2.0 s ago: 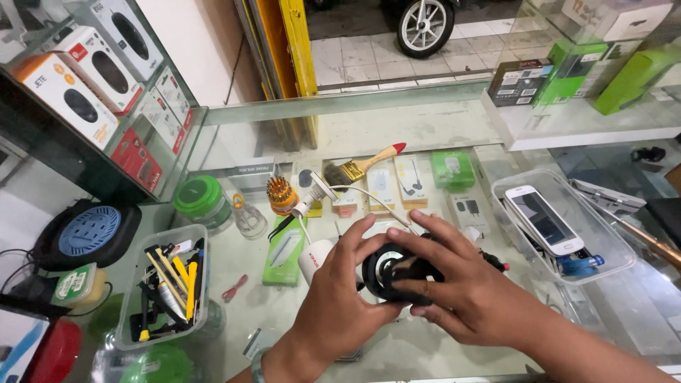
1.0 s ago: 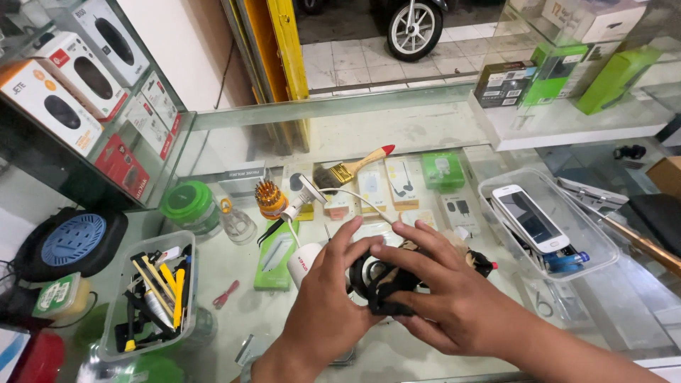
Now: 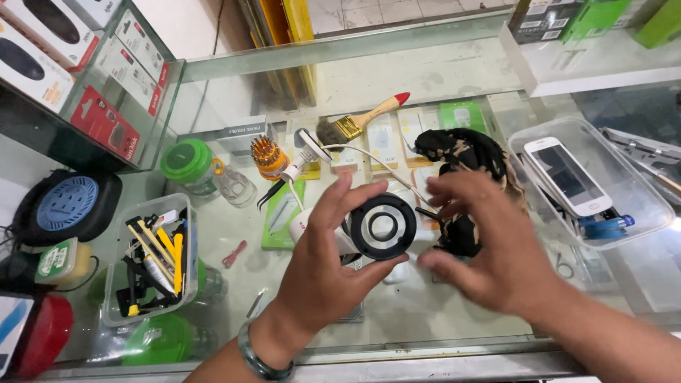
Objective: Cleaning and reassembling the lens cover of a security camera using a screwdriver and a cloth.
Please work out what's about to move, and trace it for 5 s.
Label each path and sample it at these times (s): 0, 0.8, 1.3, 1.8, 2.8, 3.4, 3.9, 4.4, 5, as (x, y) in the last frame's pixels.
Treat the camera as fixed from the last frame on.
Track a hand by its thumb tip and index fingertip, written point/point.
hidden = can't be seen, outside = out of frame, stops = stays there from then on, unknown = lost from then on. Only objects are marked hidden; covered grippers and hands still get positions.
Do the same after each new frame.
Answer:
round black lens cover: (383, 227) (445, 188) (436, 206) (404, 243) (391, 240) (389, 237) stops
white security camera: (317, 231) (327, 237) (327, 210) (360, 217) (371, 222) stops
left hand: (404, 260)/(350, 182) (273, 272)/(350, 226) (353, 247)/(341, 180) (387, 242)/(369, 183) (401, 256)/(388, 195) (402, 260)/(385, 194) stops
right hand: (421, 256)/(429, 185) (435, 222)/(463, 148) (434, 244)/(463, 168) (402, 275)/(446, 224) (392, 268)/(400, 230) (393, 268)/(399, 230) (398, 267)/(404, 226) (396, 266)/(396, 230) (396, 267)/(393, 234)

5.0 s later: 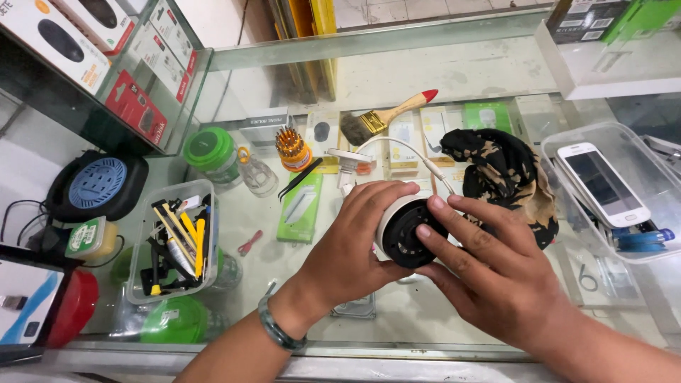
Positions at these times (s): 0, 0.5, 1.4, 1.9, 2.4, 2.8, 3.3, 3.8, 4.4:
round black lens cover: (414, 234) (410, 241) (409, 249) (431, 259) (432, 265) (424, 260) (423, 261) (427, 259) (493, 229)
white security camera: (394, 217) (395, 222) (394, 225) (400, 230) (402, 234) (400, 233) (399, 236) (400, 237) (402, 228)
left hand: (428, 263)/(415, 191) (427, 275)/(416, 198) (423, 276)/(415, 204) (425, 273)/(414, 202) (425, 277)/(414, 206) (422, 268)/(416, 211) (421, 273)/(417, 216) (425, 281)/(419, 210) (423, 298)/(412, 192)
right hand: (421, 265)/(422, 232) (421, 272)/(420, 239) (417, 279)/(424, 250) (433, 294)/(465, 261) (439, 300)/(474, 262) (430, 292)/(463, 269) (431, 286)/(443, 271) (432, 293)/(457, 250) (529, 268)/(498, 175)

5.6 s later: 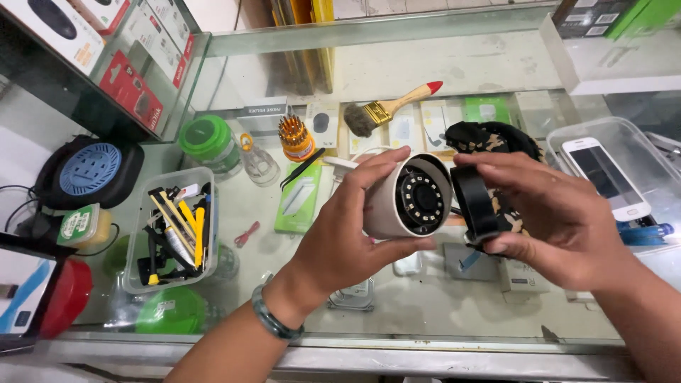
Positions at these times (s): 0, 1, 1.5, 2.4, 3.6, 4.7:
round black lens cover: (475, 205) (452, 183) (445, 189) (447, 192) (453, 195) (468, 187)
white security camera: (402, 197) (387, 199) (390, 200) (393, 202) (395, 205) (407, 204)
left hand: (429, 248)/(399, 162) (432, 252)/(390, 159) (431, 251)/(394, 163) (433, 249)/(394, 162) (437, 265)/(395, 166) (414, 238)/(396, 175)
right hand: (491, 244)/(481, 170) (478, 222)/(447, 142) (466, 218)/(440, 163) (460, 227)/(437, 156) (466, 232)/(437, 159) (470, 234)/(459, 152)

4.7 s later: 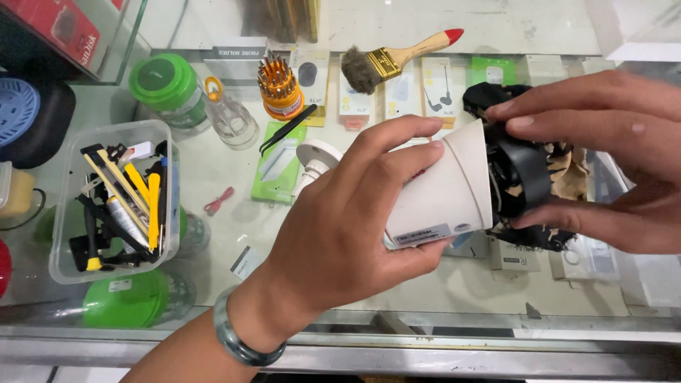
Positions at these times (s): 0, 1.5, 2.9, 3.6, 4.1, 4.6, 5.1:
round black lens cover: (519, 170) (517, 190) (493, 189) (457, 217) (433, 231) (442, 238) (440, 207)
white security camera: (438, 189) (443, 199) (431, 192) (419, 197) (422, 192) (432, 196) (430, 164)
left hand: (439, 232)/(433, 149) (457, 248)/(440, 162) (445, 234)/(433, 155) (436, 235)/(430, 163) (439, 220)/(431, 168) (441, 245)/(438, 180) (440, 204)/(432, 123)
right hand: (511, 230)/(518, 122) (535, 234)/(528, 154) (500, 227)/(496, 157) (532, 292)/(570, 127) (446, 238)/(434, 144) (447, 253)/(436, 161) (446, 224)/(450, 144)

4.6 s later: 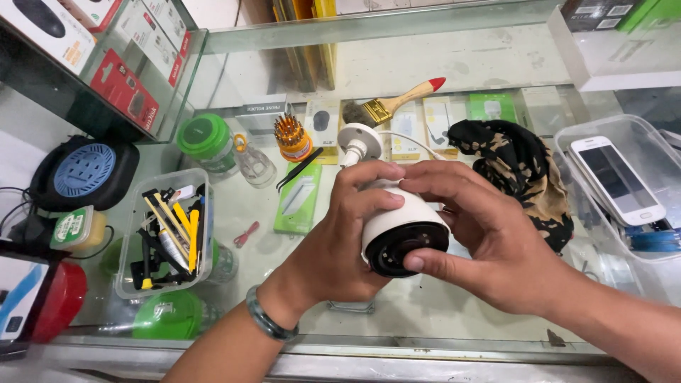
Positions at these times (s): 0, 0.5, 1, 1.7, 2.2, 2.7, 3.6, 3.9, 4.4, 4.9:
round black lens cover: (408, 248) (411, 225) (410, 226) (401, 212) (402, 223) (378, 206) (391, 215) (392, 214) (402, 222) (400, 221)
white security camera: (398, 216) (400, 192) (399, 191) (393, 185) (394, 192) (367, 175) (378, 182) (377, 182) (385, 189) (386, 189)
left hand: (411, 255)/(394, 203) (401, 221)/(400, 161) (404, 218)/(398, 162) (389, 202)/(394, 155) (405, 225)/(397, 163) (376, 206)/(357, 140) (391, 216)/(379, 154) (391, 215)/(376, 158) (402, 223)/(388, 166) (397, 223)/(390, 168)
right hand: (414, 261)/(401, 190) (419, 240)/(419, 176) (423, 221)/(415, 176) (415, 233)/(402, 166) (414, 236)/(401, 176) (442, 236)/(433, 236) (402, 259)/(399, 257) (428, 266)/(416, 254) (482, 210)/(481, 205) (485, 218)/(483, 214)

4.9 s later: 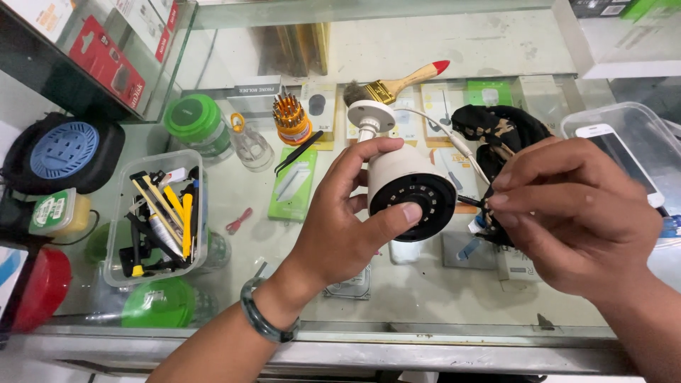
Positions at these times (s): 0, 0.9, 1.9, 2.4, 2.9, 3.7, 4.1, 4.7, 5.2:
round black lens cover: (413, 206) (421, 206) (419, 204) (409, 194) (383, 175) (349, 144) (398, 190) stops
white security camera: (399, 172) (399, 176) (396, 179) (391, 173) (377, 157) (343, 141) (384, 175) stops
black screwdriver with pink cap: (376, 244) (376, 244) (376, 244) (376, 244) (376, 244) (419, 248) (521, 191) (511, 198) (510, 199)
tiny screw: (484, 203) (458, 201) (454, 197) (444, 191) hidden hidden hidden hidden hidden
left hand: (412, 208)/(402, 151) (421, 207)/(408, 161) (418, 204)/(408, 171) (409, 196)/(402, 164) (386, 178)/(379, 145) (346, 145)/(347, 141) (399, 190)/(390, 167) stops
right hand: (502, 203)/(500, 199) (467, 197)/(463, 199) (483, 196)/(462, 203) (476, 193)/(448, 200) (488, 184)/(454, 188) (440, 292)/(450, 274) (563, 205)/(594, 188) (551, 203)/(577, 193) (548, 209)/(570, 191)

